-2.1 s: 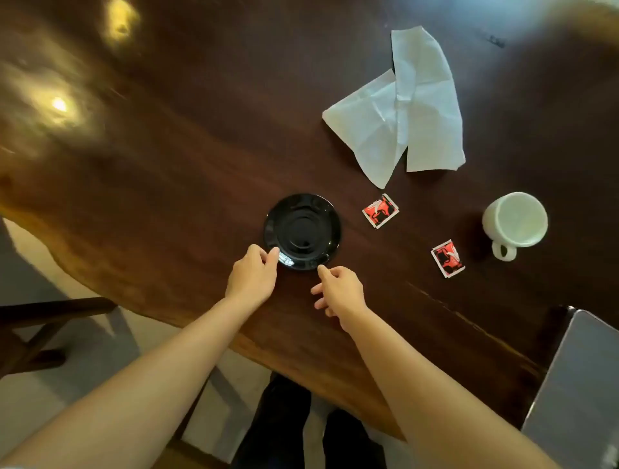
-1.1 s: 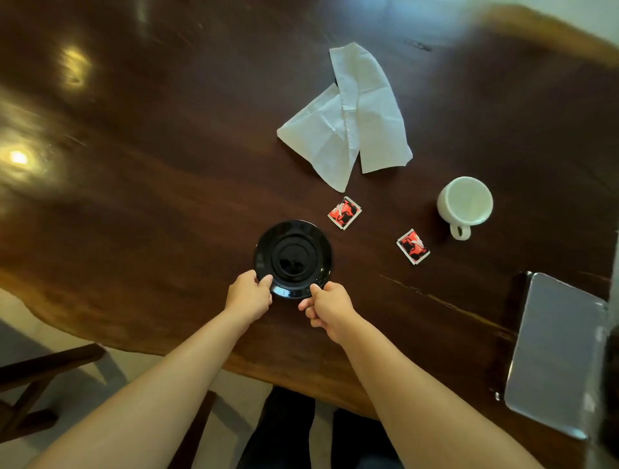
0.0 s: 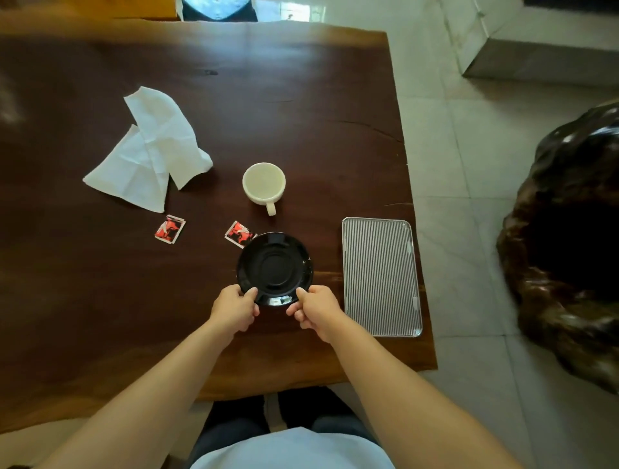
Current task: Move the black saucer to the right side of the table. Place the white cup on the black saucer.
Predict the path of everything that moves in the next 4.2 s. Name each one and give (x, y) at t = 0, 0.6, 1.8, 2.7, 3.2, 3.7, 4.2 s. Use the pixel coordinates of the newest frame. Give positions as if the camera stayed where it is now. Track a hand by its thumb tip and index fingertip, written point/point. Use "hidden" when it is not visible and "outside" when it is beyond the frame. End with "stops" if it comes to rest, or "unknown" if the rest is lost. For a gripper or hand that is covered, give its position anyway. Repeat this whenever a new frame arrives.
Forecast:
black saucer: (275, 269) (303, 272) (309, 273) (308, 284) stops
left hand: (253, 288)/(255, 300) (284, 288)/(283, 300) (291, 291)/(293, 300) (278, 286)/(277, 297) (247, 270)/(247, 284) (244, 271)/(244, 275) (242, 221)/(242, 224)
right hand: (302, 292)/(307, 288) (328, 293)/(327, 296) (333, 290)/(334, 298) (332, 282)/(330, 288) (292, 257)/(292, 266) (275, 257)/(274, 256) (275, 215)/(278, 218)

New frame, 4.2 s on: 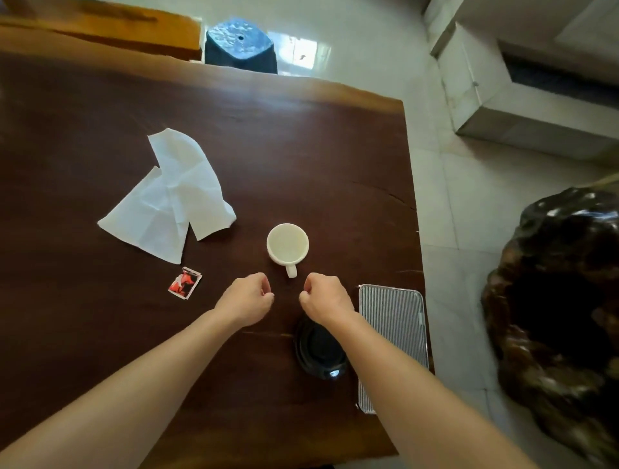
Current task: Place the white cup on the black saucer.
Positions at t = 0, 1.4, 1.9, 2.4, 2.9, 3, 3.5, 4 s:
white cup: (287, 246) (294, 258) (330, 303) (348, 341) (335, 352) (334, 350) (330, 344) (331, 343)
left hand: (270, 293)/(269, 294) (292, 274)/(287, 237) (329, 335)/(323, 280) (348, 374)/(340, 319) (338, 377)/(328, 322) (336, 373)/(328, 320) (325, 367)/(323, 317) (324, 363)/(318, 310)
right hand: (305, 291)/(306, 292) (295, 276)/(307, 252) (327, 323)/(342, 294) (347, 362)/(358, 331) (338, 371)/(348, 341) (338, 368)/(348, 339) (339, 367)/(343, 338) (340, 365)/(344, 335)

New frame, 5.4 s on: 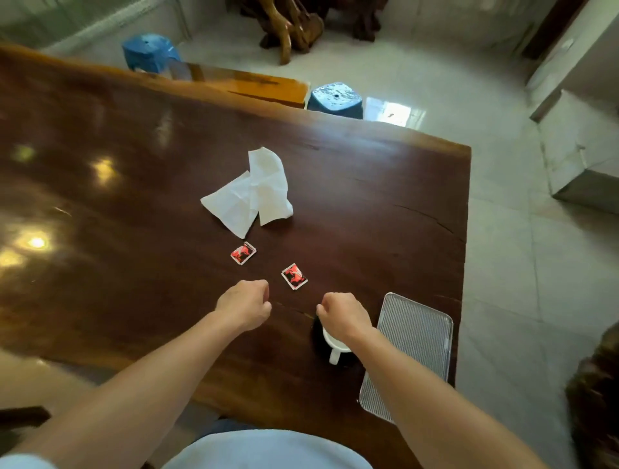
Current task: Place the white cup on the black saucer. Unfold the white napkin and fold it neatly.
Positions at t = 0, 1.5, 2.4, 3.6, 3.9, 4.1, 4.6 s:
white cloth napkin: (252, 193) (250, 189) (278, 205) (222, 215) (225, 188) (219, 176) (218, 274)
left hand: (268, 299)/(266, 297) (268, 215)/(268, 207) (218, 118)/(220, 111) (81, 130)/(84, 125) (54, 75)/(61, 71) (31, 75)/(42, 72) (76, 289)/(85, 287)
right hand: (321, 304)/(326, 314) (278, 212)/(279, 215) (295, 160)/(292, 165) (330, 176)/(328, 179) (340, 130)/(331, 131) (337, 132)/(328, 134) (307, 306)/(303, 317)

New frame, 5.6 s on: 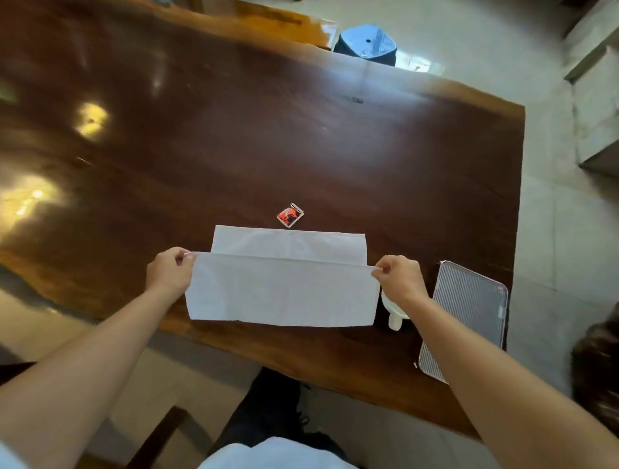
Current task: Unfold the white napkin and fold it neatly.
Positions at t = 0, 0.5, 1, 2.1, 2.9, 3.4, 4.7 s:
white cloth napkin: (284, 279) (286, 264) (289, 261) (288, 263) (267, 263) (263, 262) (213, 245)
left hand: (190, 251)/(192, 258) (212, 226)/(213, 235) (220, 220)/(221, 229) (253, 275)/(246, 252) (227, 267)/(225, 243) (228, 269)/(226, 242) (173, 256)/(185, 266)
right hand: (378, 267)/(374, 272) (370, 237)/(369, 246) (367, 232)/(367, 238) (265, 280)/(274, 256) (311, 297)/(332, 275) (318, 290)/(354, 283) (181, 249)/(181, 255)

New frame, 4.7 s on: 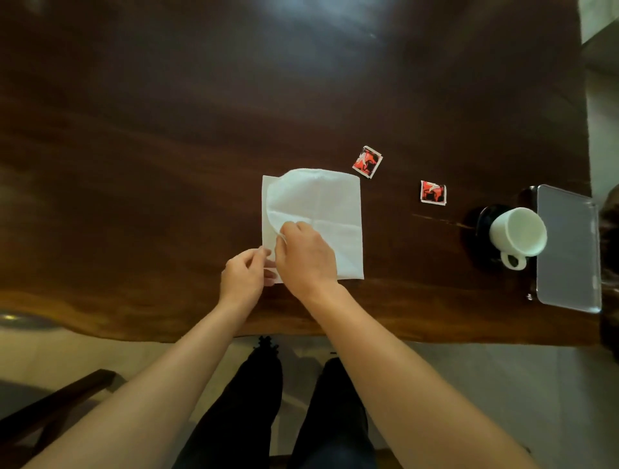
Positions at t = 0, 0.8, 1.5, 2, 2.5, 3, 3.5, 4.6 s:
left hand: (262, 245)/(275, 253) (273, 197)/(274, 178) (279, 239)/(283, 239) (279, 241)/(283, 239) (279, 243)/(280, 238) (273, 256)/(266, 249) (266, 245)/(261, 250) (310, 235)/(286, 201)
right hand: (279, 234)/(280, 242) (279, 288)/(281, 274) (298, 283)/(297, 264) (331, 279)/(320, 263) (371, 283)/(362, 273) (372, 281)/(372, 287) (366, 275)/(368, 282) (331, 239)/(342, 209)

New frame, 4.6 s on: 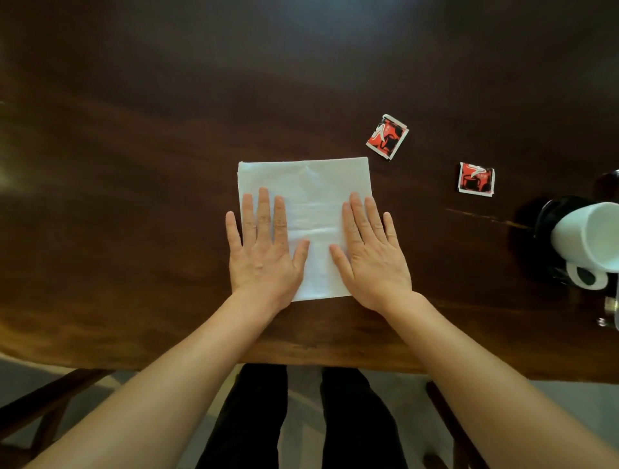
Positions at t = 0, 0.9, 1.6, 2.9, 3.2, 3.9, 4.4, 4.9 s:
white cloth napkin: (309, 227) (311, 231) (311, 230) (326, 245) (317, 243) (322, 243) (317, 244) (343, 263)
left hand: (304, 236)/(274, 192) (324, 249)/(283, 201) (257, 182)/(260, 158) (282, 257)/(278, 244) (307, 225)/(294, 198) (292, 244)/(266, 205) (263, 236)/(259, 205) (322, 313)/(315, 287)
right hand: (334, 242)/(350, 201) (308, 188)/(307, 152) (355, 171)/(348, 159) (395, 252)/(373, 241) (320, 227)/(314, 197) (349, 237)/(354, 190) (345, 238)/(352, 190) (358, 206)/(384, 180)

